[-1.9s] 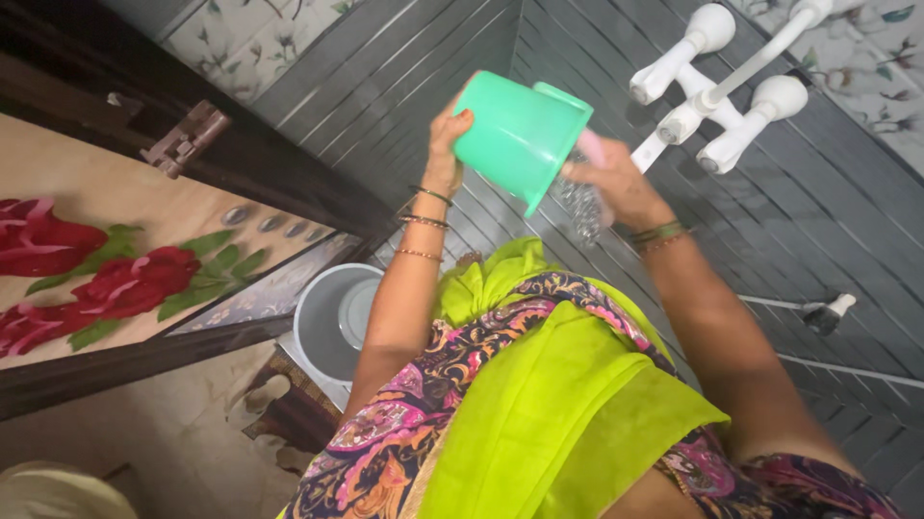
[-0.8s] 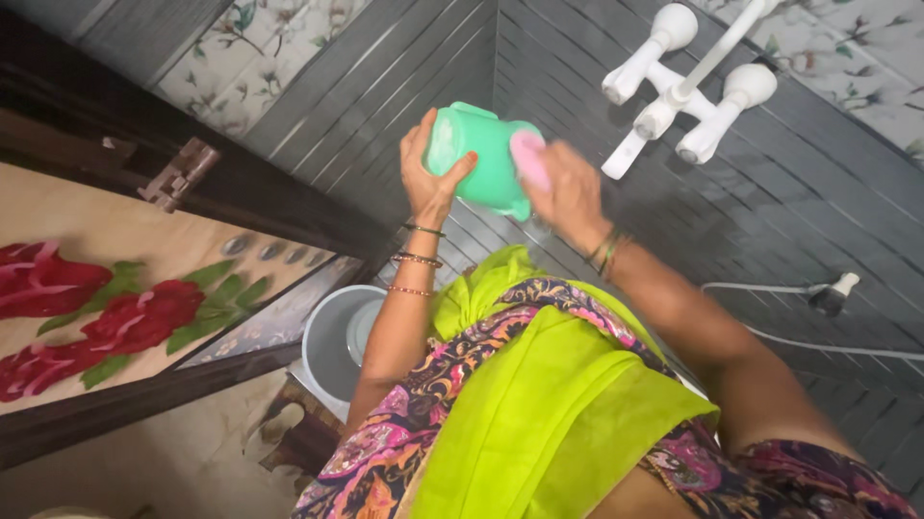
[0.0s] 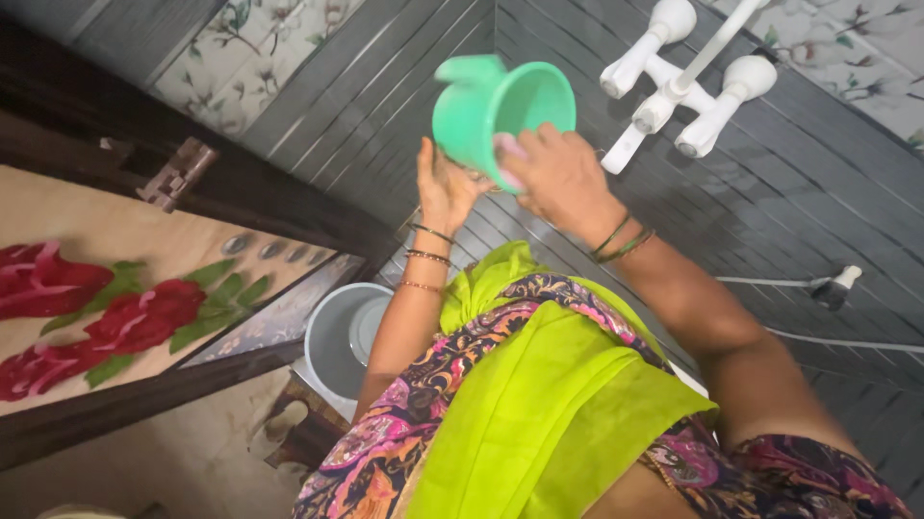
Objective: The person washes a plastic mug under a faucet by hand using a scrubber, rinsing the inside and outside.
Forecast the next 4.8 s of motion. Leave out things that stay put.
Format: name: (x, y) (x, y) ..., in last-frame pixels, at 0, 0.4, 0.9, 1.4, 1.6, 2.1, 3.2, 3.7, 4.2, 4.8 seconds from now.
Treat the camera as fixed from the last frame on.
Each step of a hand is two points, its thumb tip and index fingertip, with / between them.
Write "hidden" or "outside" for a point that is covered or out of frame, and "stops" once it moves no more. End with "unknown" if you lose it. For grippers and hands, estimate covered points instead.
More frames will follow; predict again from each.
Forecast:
green plastic mug: (498, 120) (479, 127) (484, 124) (501, 139) (479, 138) (498, 142) (450, 127) (495, 138) (476, 138) (465, 133)
pink-handled steel wool scrubber: (510, 159) (495, 182) (500, 193) (503, 202) (505, 205) (530, 211) (523, 148) hidden hidden (494, 192)
left hand: (434, 144)/(463, 121) (422, 134)/(467, 113) (443, 138)/(475, 114) (467, 148)/(489, 137) (448, 147)/(474, 134) (462, 144)/(484, 135) (407, 130)/(436, 111) (458, 146)/(471, 135) (435, 148)/(459, 133) (427, 142)/(451, 123)
right hand: (520, 195)/(504, 161) (514, 196)/(494, 170) (515, 178)/(494, 149) (487, 170)/(488, 146) (500, 200)/(487, 169) (489, 185)/(483, 162) (519, 164)/(521, 130) (484, 166)/(484, 142) (500, 174)/(493, 158) (488, 190)/(482, 166)

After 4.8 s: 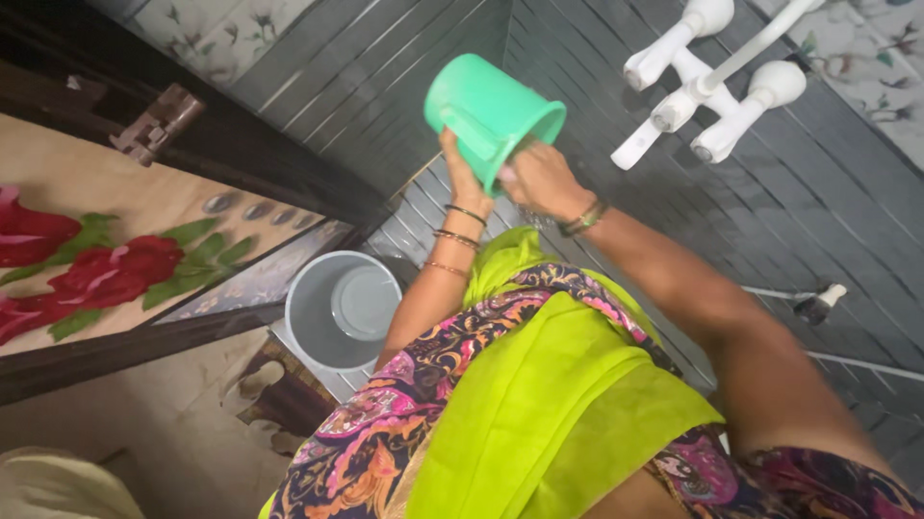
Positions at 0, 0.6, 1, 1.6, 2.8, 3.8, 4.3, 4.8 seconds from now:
green plastic mug: (488, 115) (514, 118) (464, 115) (464, 107) (522, 127) (524, 100) (519, 131) (530, 141)
pink-handled steel wool scrubber: (513, 179) (532, 172) (544, 168) (564, 144) hidden (556, 191) (588, 144) (607, 116)
left hand: (448, 120)/(473, 104) (470, 125)/(495, 113) (416, 118)/(444, 95) (403, 118)/(444, 87) (485, 138)/(504, 122) (515, 107)/(476, 76) (518, 124)/(476, 69) (536, 140)/(498, 70)
right hand: (506, 176)/(503, 151) (510, 159)/(503, 133) (543, 174)/(541, 149) (554, 151)/(560, 120) (495, 152)/(489, 124) (542, 176)/(540, 144) (569, 147)/(582, 100) (582, 125)/(607, 69)

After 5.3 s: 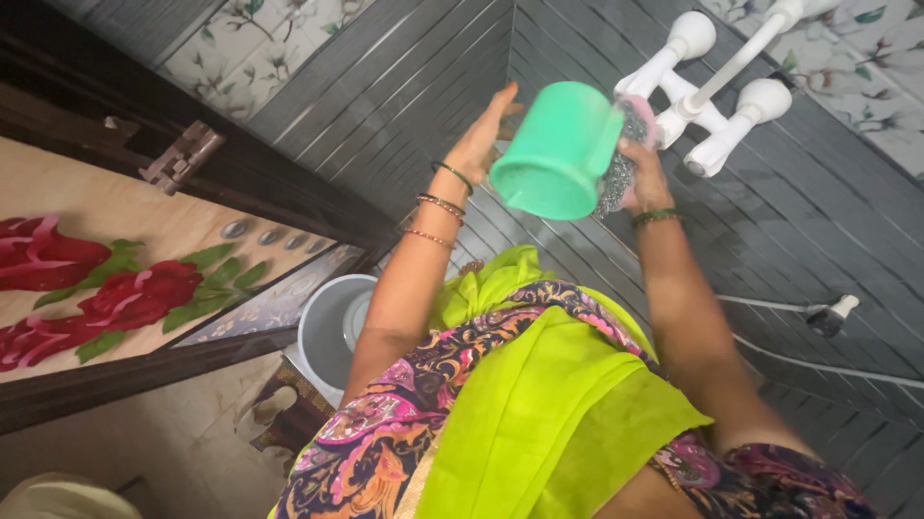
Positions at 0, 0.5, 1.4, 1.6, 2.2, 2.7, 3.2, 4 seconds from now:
green plastic mug: (559, 150) (593, 115) (551, 118) (542, 130) (536, 143) (538, 134) (546, 145) (538, 131)
pink-handled steel wool scrubber: (628, 147) (658, 147) (628, 142) (618, 145) (589, 139) (591, 137) (623, 120) (616, 127)
left hand: (507, 88)/(518, 101) (537, 113)/(541, 82) (517, 117)/(560, 103) (484, 104)/(525, 90) (544, 184)/(544, 140) (543, 188)/(543, 137) (547, 198)/(549, 144) (540, 187)/(539, 131)
right hand: (618, 144)/(623, 102) (634, 137)/(675, 83) (602, 143)/(642, 97) (589, 149)/(626, 104) (590, 139)/(586, 115) (596, 137)/(596, 124) (609, 120)/(611, 106) (605, 129)/(610, 106)

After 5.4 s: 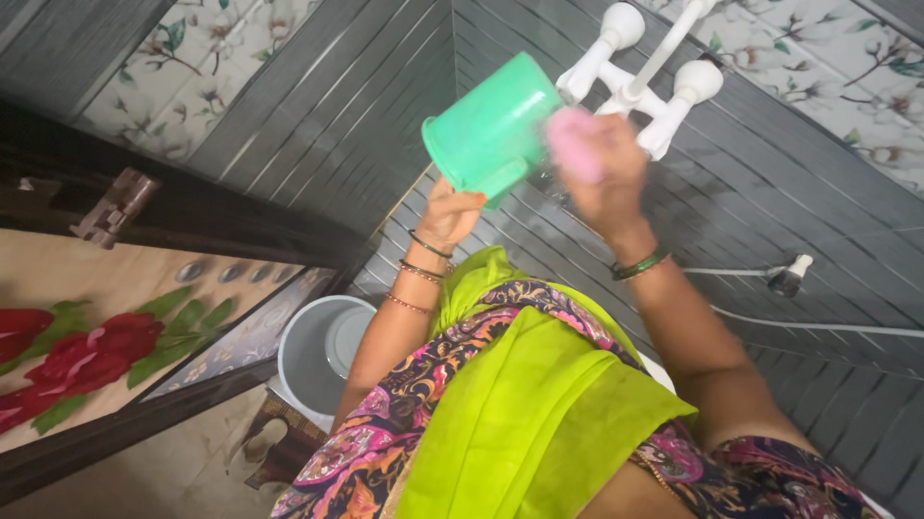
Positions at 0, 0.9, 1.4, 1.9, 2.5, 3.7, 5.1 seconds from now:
green plastic mug: (492, 127) (517, 123) (495, 111) (469, 125) (444, 133) (462, 134) (461, 145)
pink-handled steel wool scrubber: (569, 147) (602, 117) (560, 173) (537, 174) (530, 152) (569, 158) (502, 178)
left hand: (486, 199)/(488, 143) (529, 209)/(525, 141) (529, 176)/(522, 127) (485, 141)/(489, 127) (492, 162)/(482, 154) (466, 152)/(462, 135) (484, 158)/(475, 130)
right hand: (559, 157)/(569, 125) (582, 137)/(591, 107) (549, 161)/(551, 132) (526, 165)/(539, 143) (520, 149)/(530, 134) (561, 143)/(556, 116) (521, 179)/(499, 160)

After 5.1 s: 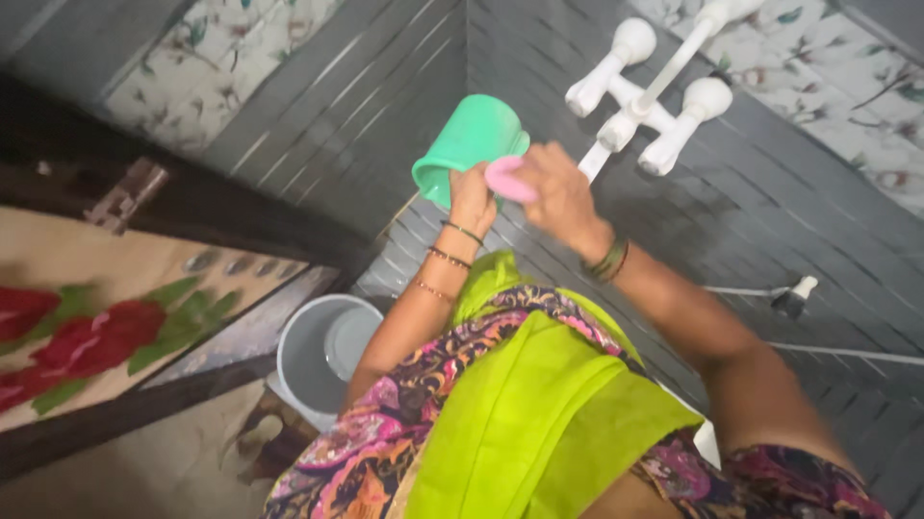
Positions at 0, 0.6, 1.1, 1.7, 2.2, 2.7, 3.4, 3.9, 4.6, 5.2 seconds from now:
green plastic mug: (471, 148) (473, 143) (487, 134) (475, 159) (467, 160) (459, 160) (479, 125) (497, 137) (513, 126) (516, 145)
pink-handled steel wool scrubber: (511, 182) (506, 188) (595, 145) (541, 142) (548, 156) (539, 163) (584, 164) (574, 128) (612, 123) (576, 139)
left hand: (493, 162)/(485, 133) (491, 161)/(483, 132) (480, 144)/(484, 129) (493, 143)/(499, 133) (462, 129)/(499, 127) (462, 136)/(485, 131) (443, 139)/(467, 126) (508, 183)/(502, 150) (523, 186)/(517, 150) (536, 195)/(537, 160)
right hand: (531, 183)/(509, 164) (511, 190)/(501, 174) (584, 126)/(584, 98) (530, 144)/(536, 124) (530, 154)/(551, 144) (527, 163)/(549, 157) (571, 149)/(588, 145) (557, 131)/(577, 107) (605, 110)/(617, 85) (560, 148)/(565, 123)

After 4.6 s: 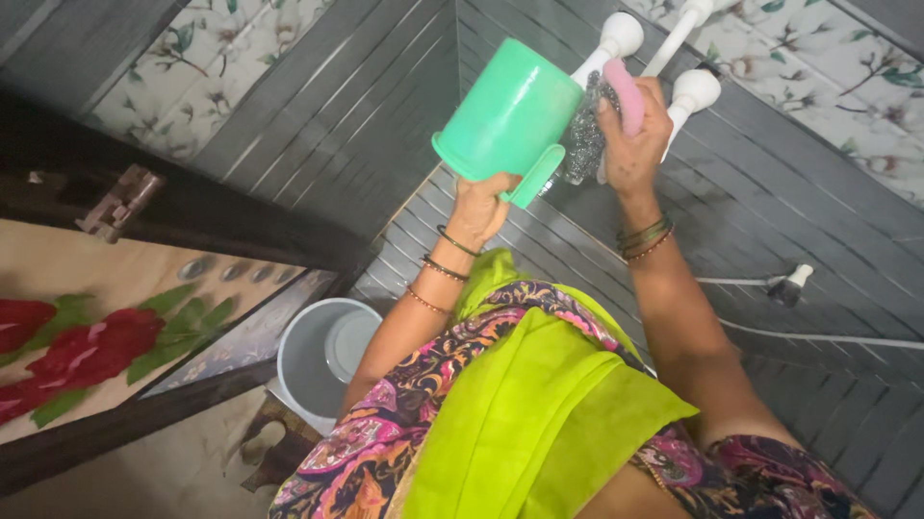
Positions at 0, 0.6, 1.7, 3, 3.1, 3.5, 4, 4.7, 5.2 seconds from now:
green plastic mug: (507, 120) (510, 140) (493, 164) (489, 160) (483, 163) (479, 162) (469, 147) (471, 150) (485, 158)
pink-handled steel wool scrubber: (605, 115) (570, 131) (539, 119) (553, 110) (534, 116) (531, 130) (544, 159) (525, 144) (548, 118)
left hand: (517, 180)/(511, 144) (530, 189)/(531, 154) (520, 217)/(524, 170) (445, 167)/(453, 145) (443, 166)/(451, 144) (442, 164)/(449, 138) (432, 159)/(435, 129) (435, 161)/(437, 127) (445, 164)/(448, 136)
right hand: (598, 102)/(609, 76) (554, 141)/(558, 115) (528, 117)/(550, 109) (534, 132)/(548, 116) (531, 122)/(540, 106) (529, 134)/(540, 116) (537, 174)/(538, 154) (528, 138)/(541, 117) (542, 131)/(537, 111)

